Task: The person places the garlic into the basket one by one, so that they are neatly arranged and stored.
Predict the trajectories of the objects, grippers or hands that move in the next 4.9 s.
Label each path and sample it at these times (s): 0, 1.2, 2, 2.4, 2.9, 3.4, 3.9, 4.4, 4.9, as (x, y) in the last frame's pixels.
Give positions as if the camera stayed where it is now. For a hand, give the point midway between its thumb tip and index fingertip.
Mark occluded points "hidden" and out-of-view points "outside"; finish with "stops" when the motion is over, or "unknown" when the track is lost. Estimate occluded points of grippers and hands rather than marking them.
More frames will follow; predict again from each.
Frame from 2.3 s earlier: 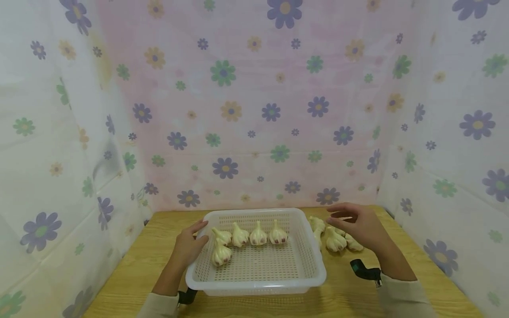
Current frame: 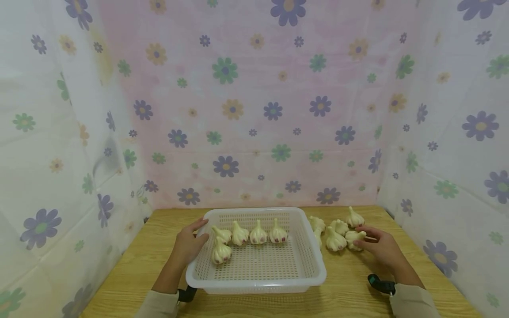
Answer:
garlic bulb: (355, 240) (360, 229) (350, 220) (339, 212) (319, 208) (300, 209) (279, 218) (262, 228) (255, 239)
right hand: (360, 236) (370, 224) (361, 216) (349, 208) (328, 204) (307, 205) (284, 213) (267, 224) (257, 235)

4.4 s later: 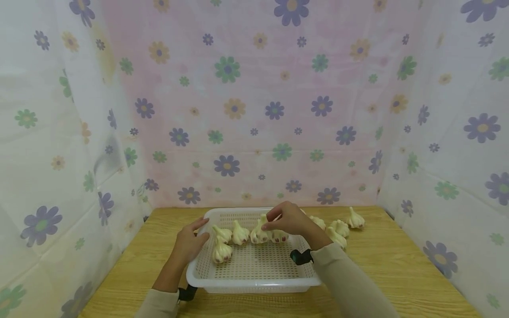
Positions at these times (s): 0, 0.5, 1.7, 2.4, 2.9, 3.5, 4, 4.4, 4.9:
garlic bulb: (263, 228) (256, 239) (242, 252) stops
right hand: (268, 224) (258, 235) (246, 248) (245, 248) (247, 251) (247, 250) (247, 245) (250, 238) (270, 226)

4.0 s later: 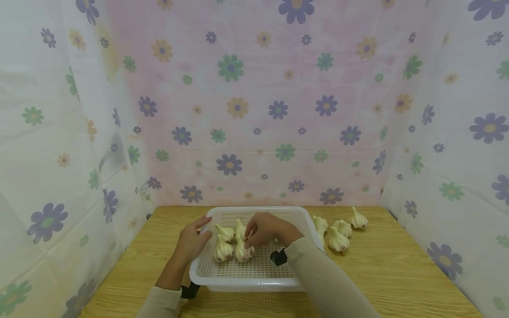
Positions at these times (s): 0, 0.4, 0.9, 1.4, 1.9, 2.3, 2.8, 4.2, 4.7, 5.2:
garlic bulb: (321, 239) (321, 239) (321, 239) (321, 239) (321, 239) (321, 239) hidden (325, 242) (326, 248) (328, 248)
right hand: (250, 245) (252, 237) (273, 226) (308, 214) (333, 213) (336, 222) (326, 230) (326, 237) (323, 246) (327, 244)

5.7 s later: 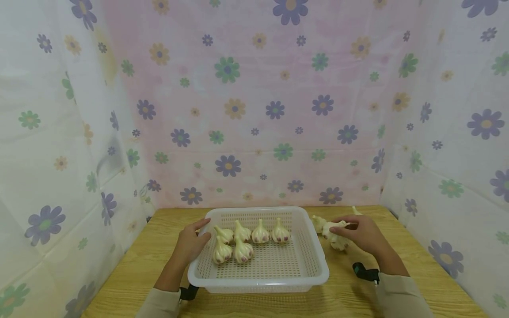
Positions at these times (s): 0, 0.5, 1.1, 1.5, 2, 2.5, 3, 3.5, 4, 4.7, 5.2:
garlic bulb: (332, 231) (333, 220) (330, 210) (325, 206) (304, 204) (284, 212) (272, 227) (267, 241) (263, 247) stops
right hand: (337, 226) (339, 216) (337, 208) (330, 208) (310, 209) (289, 219) (286, 230) (281, 242) (277, 248) (274, 250) (272, 247)

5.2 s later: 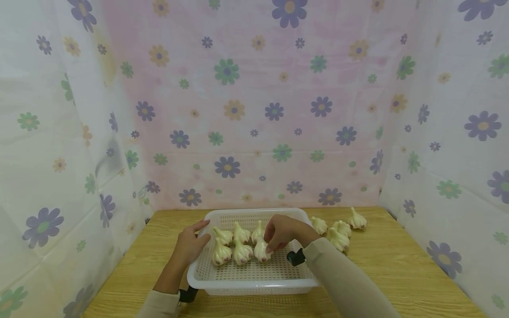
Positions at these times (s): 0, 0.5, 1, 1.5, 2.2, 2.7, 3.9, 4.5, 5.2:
right hand: (271, 248) (273, 240) (283, 225) (306, 220) (345, 215) (350, 221) (342, 237) (343, 238) (343, 230)

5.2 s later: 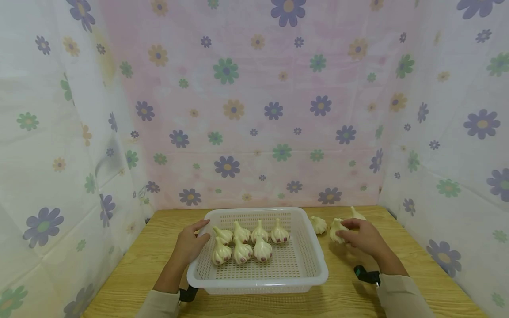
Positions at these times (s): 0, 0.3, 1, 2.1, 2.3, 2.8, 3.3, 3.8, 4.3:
garlic bulb: (338, 233) (337, 230) (334, 223) (322, 213) (317, 212) (305, 208) (292, 212) (284, 223) (279, 234)
right hand: (343, 229) (343, 225) (340, 216) (331, 208) (327, 207) (313, 204) (297, 208) (288, 219) (286, 232)

